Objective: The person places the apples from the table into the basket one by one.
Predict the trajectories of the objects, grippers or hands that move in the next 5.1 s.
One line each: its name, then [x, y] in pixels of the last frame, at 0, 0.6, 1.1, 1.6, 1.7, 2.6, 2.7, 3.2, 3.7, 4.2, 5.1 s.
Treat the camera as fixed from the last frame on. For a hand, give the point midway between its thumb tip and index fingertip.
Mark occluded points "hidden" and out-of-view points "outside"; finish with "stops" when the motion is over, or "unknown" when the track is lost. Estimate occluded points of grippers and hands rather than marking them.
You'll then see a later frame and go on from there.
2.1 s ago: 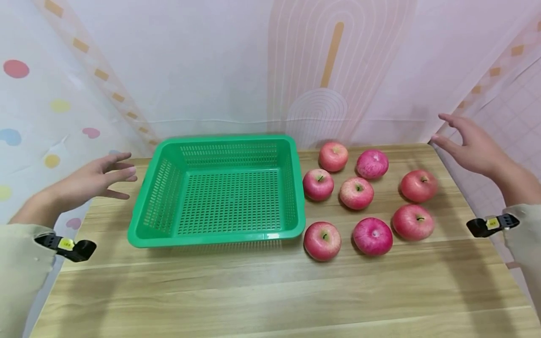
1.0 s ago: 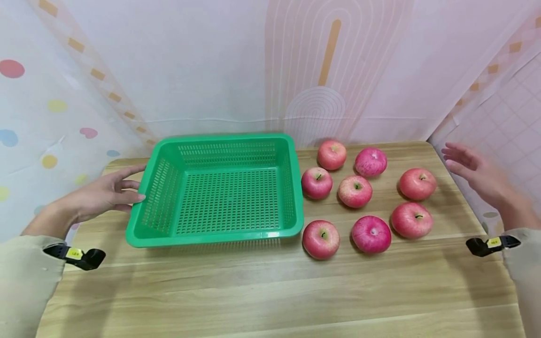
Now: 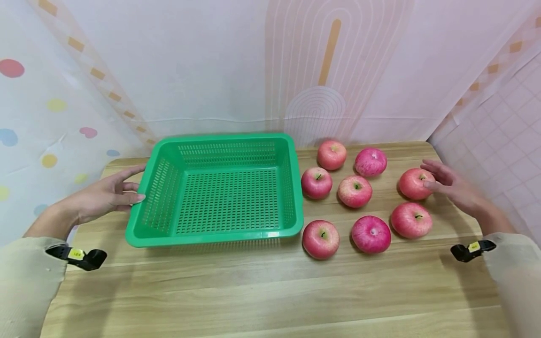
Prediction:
red apple: [417, 184] [417, 184] [417, 184] [416, 184] [416, 184] [418, 185] [419, 183] [429, 172] [430, 164] [419, 156] [388, 144]
right hand: [408, 171] [399, 176] [397, 178] [397, 178] [396, 178] [398, 177] [400, 175] [408, 167] [407, 159] [395, 154] [363, 143]

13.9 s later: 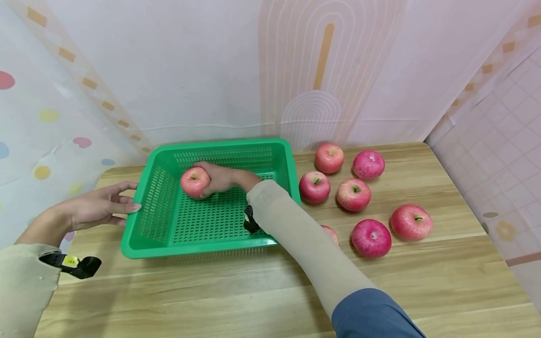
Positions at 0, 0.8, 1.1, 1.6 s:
right hand: [186, 179] [186, 178] [187, 171] [183, 163]

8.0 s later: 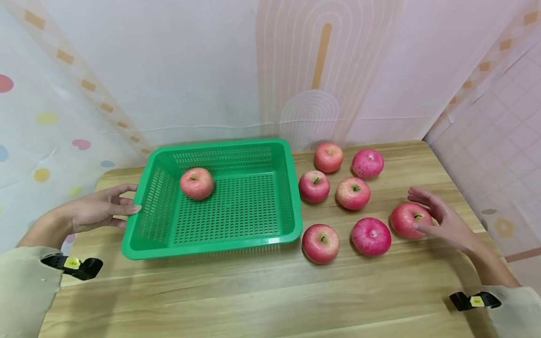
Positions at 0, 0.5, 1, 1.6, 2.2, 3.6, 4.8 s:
red apple: [411, 220] [411, 220] [410, 220] [410, 220] [412, 219] [412, 193] [393, 174]
right hand: [396, 206] [394, 212] [389, 212] [386, 213] [389, 212] [387, 186] [366, 168]

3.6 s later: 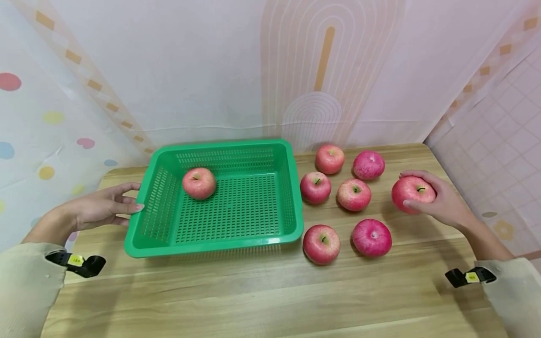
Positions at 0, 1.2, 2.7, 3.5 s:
red apple: [413, 194] [394, 176] [359, 156] [336, 146]
right hand: [388, 188] [367, 170] [333, 151] [310, 141]

